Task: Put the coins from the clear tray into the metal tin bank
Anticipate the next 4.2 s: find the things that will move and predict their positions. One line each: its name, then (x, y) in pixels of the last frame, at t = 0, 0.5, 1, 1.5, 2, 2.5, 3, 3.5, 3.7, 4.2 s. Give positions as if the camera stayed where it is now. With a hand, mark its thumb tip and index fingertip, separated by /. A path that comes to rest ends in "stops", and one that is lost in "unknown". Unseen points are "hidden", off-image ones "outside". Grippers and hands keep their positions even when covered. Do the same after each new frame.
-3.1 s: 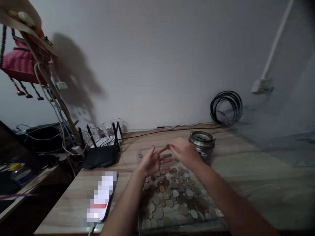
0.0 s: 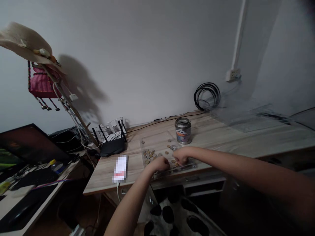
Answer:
handful of coins: hidden hidden (144, 157) (143, 163) (146, 163) (144, 164) (149, 163) (150, 162) (151, 162) (153, 161)
left hand: (168, 168)/(170, 171) (168, 167)/(169, 165) (143, 151)/(142, 154) (142, 157)/(141, 157) (145, 158)/(144, 158) (141, 161)/(143, 157) (148, 159)/(147, 159) (149, 159)/(148, 157) (149, 159)/(149, 157) (152, 157)/(153, 154)
right hand: (185, 166)/(183, 166) (167, 151)/(166, 151) (145, 150)/(145, 150) (154, 165)/(154, 165) (160, 174)/(157, 171) (159, 172)/(158, 171) (165, 164)/(166, 159) (176, 171)/(174, 169) (178, 170)/(176, 169) (155, 149)/(154, 148)

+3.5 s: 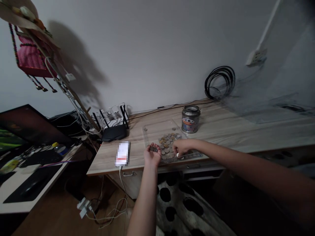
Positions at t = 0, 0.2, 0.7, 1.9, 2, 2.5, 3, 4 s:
handful of coins: (154, 149) (154, 149) (157, 148) (153, 149) (153, 149) (157, 139) (159, 127) (158, 127)
left hand: (152, 146)/(151, 144) (152, 146)/(152, 144) (155, 144)/(156, 141) (152, 144)/(153, 142) (152, 144)/(153, 142) (156, 135)/(157, 133) (161, 124)/(163, 122) (162, 121)/(161, 125)
right hand: (180, 158)/(177, 156) (182, 158)/(179, 157) (159, 137)/(158, 135) (190, 153)/(186, 154) (190, 153)/(187, 154) (185, 155)/(184, 154) (162, 123)/(162, 126) (184, 106)/(183, 105)

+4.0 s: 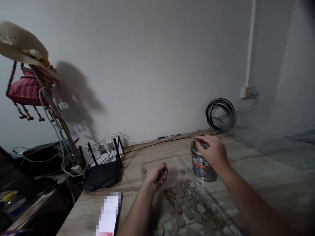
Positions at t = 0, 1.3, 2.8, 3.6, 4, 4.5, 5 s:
left hand: (166, 164)/(166, 169) (172, 170)/(169, 167) (167, 167)/(169, 164) (160, 165)/(163, 169) (166, 169)/(168, 173) (166, 169)/(167, 172) (159, 165)/(161, 167)
right hand: (194, 144)/(191, 142) (168, 168)/(166, 169) (179, 155)/(175, 154) (166, 173)/(164, 173) (170, 163)/(170, 168) (204, 143)/(204, 145) (170, 179)/(168, 178)

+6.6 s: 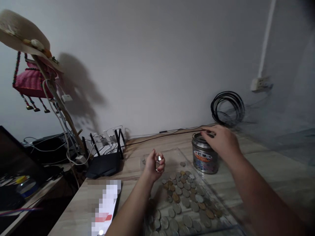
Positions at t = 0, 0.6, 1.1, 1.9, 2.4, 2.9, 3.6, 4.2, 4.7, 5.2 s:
handful of coins: (159, 161) (157, 160) (160, 164) (162, 165) (161, 165) (160, 165) (164, 166) (163, 164) (161, 166) (157, 165)
small coin: hidden hidden hidden (164, 157) (198, 129) hidden hidden hidden hidden hidden
left hand: (156, 148)/(160, 158) (155, 148)/(161, 155) (161, 154)/(165, 156) (164, 155)/(165, 162) (164, 157)/(165, 162) (164, 155)/(164, 160) (169, 157)/(171, 164) (167, 156)/(169, 159) (164, 156)/(168, 159) (156, 155)/(161, 157)
right hand: (201, 133)/(200, 132) (162, 161)/(161, 164) (161, 161)/(161, 170) (166, 158)/(165, 161) (196, 130)/(195, 129) (199, 133)/(197, 132) (185, 140)/(182, 139) (187, 137)/(185, 137) (181, 144)/(178, 144) (201, 135)/(200, 135)

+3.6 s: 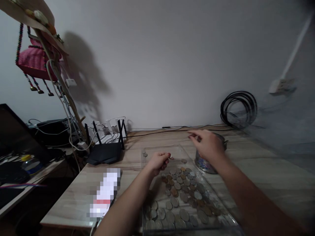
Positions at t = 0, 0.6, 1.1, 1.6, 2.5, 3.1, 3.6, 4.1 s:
handful of coins: (165, 161) (165, 158) (163, 160) (158, 158) (164, 166) (167, 164) (168, 164) (169, 163)
left hand: (172, 152)/(173, 159) (170, 151)/(171, 154) (167, 150)/(170, 154) (157, 149)/(163, 151) (167, 148)/(173, 162) (172, 158)/(175, 161) (175, 153)/(172, 164) (172, 151)/(174, 164)
right hand: (190, 137)/(188, 135) (194, 134)/(191, 134) (186, 140)/(183, 140) (209, 133)/(208, 133) (168, 163)/(166, 162) (209, 132)/(209, 133) (183, 142)/(180, 142) (173, 157)/(171, 157)

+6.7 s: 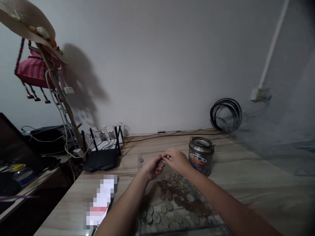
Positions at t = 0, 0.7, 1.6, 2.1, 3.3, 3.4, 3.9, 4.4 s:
small coin: hidden hidden (185, 140) (198, 139) (198, 142) (198, 142) hidden hidden
left hand: (162, 156)/(166, 160) (159, 155)/(165, 158) (163, 161)/(169, 161) (160, 156)/(167, 159) (155, 149)/(165, 155) (154, 150)/(165, 155) (155, 151)/(165, 155) (153, 149)/(164, 154)
right hand: (164, 156)/(163, 157) (197, 137)/(195, 135) (185, 139)/(185, 142) (198, 138)/(199, 140) unknown

